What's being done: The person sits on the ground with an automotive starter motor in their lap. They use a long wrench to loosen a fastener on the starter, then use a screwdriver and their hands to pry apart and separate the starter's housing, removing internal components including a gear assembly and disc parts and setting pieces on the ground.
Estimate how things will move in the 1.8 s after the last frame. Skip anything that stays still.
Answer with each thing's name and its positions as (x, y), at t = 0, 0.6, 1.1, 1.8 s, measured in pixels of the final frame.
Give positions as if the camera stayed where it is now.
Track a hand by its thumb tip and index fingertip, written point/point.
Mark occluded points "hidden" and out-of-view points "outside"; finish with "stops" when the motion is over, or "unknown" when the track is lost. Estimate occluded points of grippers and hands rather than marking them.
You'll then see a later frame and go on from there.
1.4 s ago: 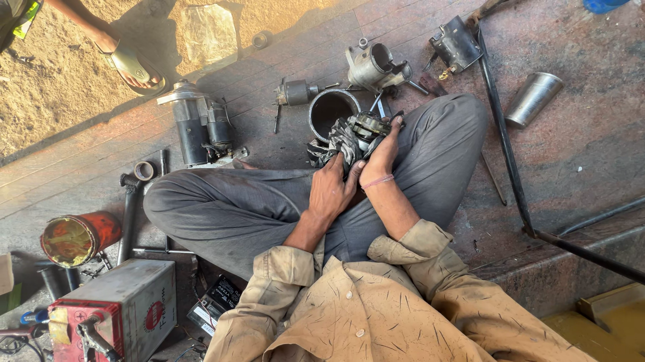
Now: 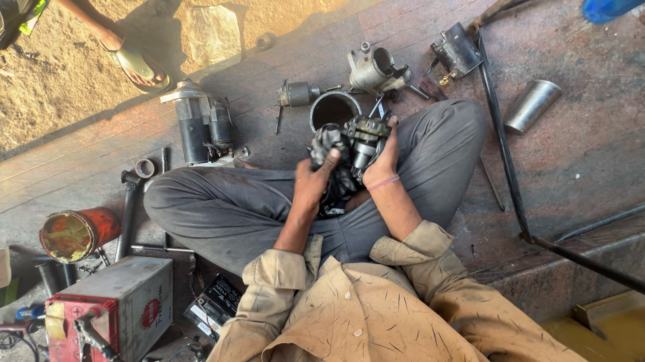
metal starter gear assembly: (365, 139) (334, 155) (317, 155) (325, 159)
greasy patterned rag: (331, 156) (366, 150) (348, 168) (354, 158)
left hand: (334, 153)/(331, 159) (356, 172)/(340, 138) (274, 150)/(324, 133) (282, 158)/(332, 133)
right hand: (397, 117)/(374, 118) (391, 114)/(369, 127) (345, 178)/(347, 156) (360, 146)/(364, 149)

